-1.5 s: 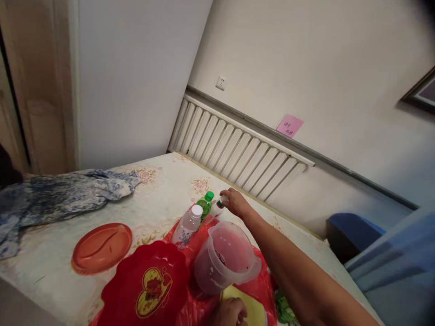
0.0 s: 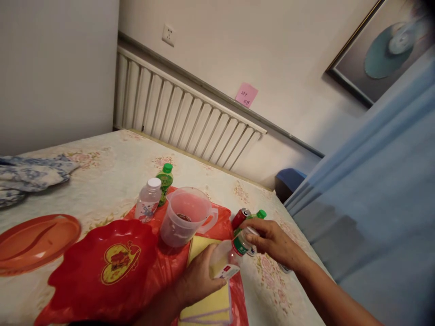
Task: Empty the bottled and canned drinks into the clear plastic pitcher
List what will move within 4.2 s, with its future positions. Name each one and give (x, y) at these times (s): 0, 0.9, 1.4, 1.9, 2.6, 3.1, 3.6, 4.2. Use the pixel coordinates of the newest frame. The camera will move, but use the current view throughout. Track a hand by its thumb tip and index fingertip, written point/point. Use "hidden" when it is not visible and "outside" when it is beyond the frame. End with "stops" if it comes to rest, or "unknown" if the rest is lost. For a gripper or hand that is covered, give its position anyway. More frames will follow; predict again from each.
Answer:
clear bottle with green neck band and white label: (228, 258) (219, 290) (218, 290) (219, 290) (215, 279) (207, 266) stops
clear plastic pitcher: (186, 217) (186, 217) (186, 217) (186, 214) (220, 204) (268, 238) (277, 265) (277, 262)
white cap of green-banded bottle: (250, 236) (214, 253) (209, 257) (209, 257) (209, 257) hidden hidden hidden
left hand: (220, 281)/(221, 247) outside/(217, 282) outside/(214, 279) outside/(213, 284) (199, 317)/(209, 275) (194, 293)/(208, 254) unknown
right hand: (244, 235)/(239, 234) (211, 243)/(214, 239) (211, 215)/(209, 224) (211, 207)/(217, 219) (250, 194)/(257, 207) (301, 213)/(312, 234) (306, 232)/(315, 250) (297, 231)/(313, 245)

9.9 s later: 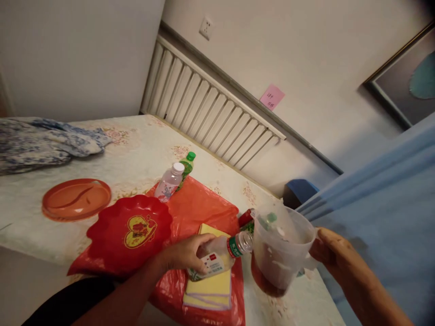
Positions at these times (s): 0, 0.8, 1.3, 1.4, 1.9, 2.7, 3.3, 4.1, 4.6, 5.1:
clear bottle with green neck band and white label: (216, 256) (221, 283) (220, 283) (220, 286) (222, 274) (224, 259) (223, 259) (224, 258) (225, 254) (235, 258)
clear plastic pitcher: (281, 248) (209, 200) (201, 207) stops
white cap of green-banded bottle: hidden (218, 243) (218, 243) (218, 243) (225, 242) (264, 238) (257, 237) (255, 237) (254, 230) (265, 236)
left hand: (206, 277)/(219, 246) (199, 309)/(219, 272) (201, 309)/(220, 273) (202, 312)/(221, 275) (205, 297)/(223, 264) (210, 278)/(222, 255) (212, 276)/(224, 255) (213, 274)/(225, 253) (218, 271)/(227, 247) unknown
right hand: (318, 226)/(325, 251) (238, 195)/(242, 208) (234, 204)/(227, 210) (233, 211)/(229, 211) (226, 248)/(224, 240) (261, 247)/(258, 232) (255, 244)/(249, 232) (252, 236)/(249, 235) (241, 262)/(238, 241) (237, 265)/(240, 254)

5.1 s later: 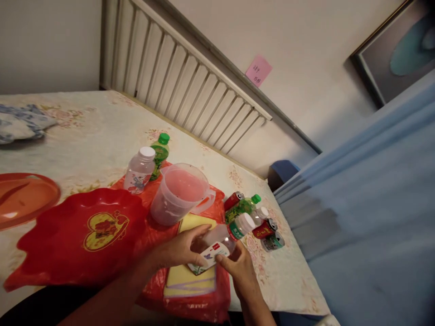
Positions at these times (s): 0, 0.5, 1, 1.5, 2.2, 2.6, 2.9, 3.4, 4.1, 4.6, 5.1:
clear bottle with green neck band and white label: (217, 245) (268, 246) (263, 235) (261, 235) (263, 230) stops
white cap of green-banded bottle: (247, 222) (297, 236) (284, 225) (283, 224) (283, 219) stops
right hand: (218, 253)/(223, 241) (269, 250)/(271, 242) (265, 241)/(267, 231) (254, 242)/(257, 239) (252, 242)/(254, 238) (253, 240)/(254, 235) stops

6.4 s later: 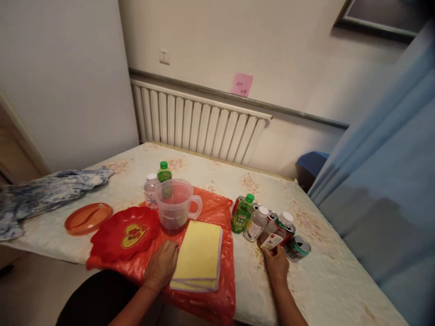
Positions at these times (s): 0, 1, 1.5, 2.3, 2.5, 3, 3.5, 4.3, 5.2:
clear bottle with floral label: (152, 191) (152, 191) (152, 191) (160, 168) (191, 171) (200, 249) (187, 253) (189, 259) (189, 259)
white cap of floral bottle: (152, 177) (152, 177) (152, 177) (177, 156) (208, 163) (219, 221) (206, 220) hidden (185, 234)
left hand: (176, 248)/(177, 251) (196, 241)/(198, 242) (196, 242)/(198, 240) (195, 243)/(195, 242) (196, 240)/(197, 241) (178, 241)/(201, 249) (175, 255)/(199, 246) (172, 270)/(195, 250) (170, 274)/(189, 254)

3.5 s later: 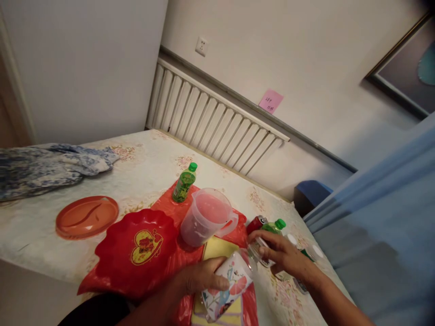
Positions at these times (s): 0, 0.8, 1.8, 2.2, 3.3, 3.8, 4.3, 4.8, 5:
clear plastic pitcher: (206, 217) (206, 217) (205, 212) (234, 193) (298, 275) (291, 275) (293, 272) (292, 269) (291, 269)
clear bottle with floral label: (230, 283) (228, 290) (227, 289) (222, 280) (217, 259) stops
white cap of floral bottle: (262, 248) hidden (224, 258) hidden hidden hidden hidden hidden hidden
left hand: (228, 290)/(240, 275) (224, 311)/(235, 280) (219, 315)/(227, 283) (218, 299)/(225, 271) (208, 279)/(223, 244) stops
right hand: (257, 247)/(251, 242) (224, 260)/(223, 252) (230, 209)/(232, 217) (265, 192)/(267, 202) (330, 247)/(333, 264) (314, 248)/(322, 263) (310, 244)/(320, 260) (307, 241)/(321, 256) (307, 241)/(322, 256)

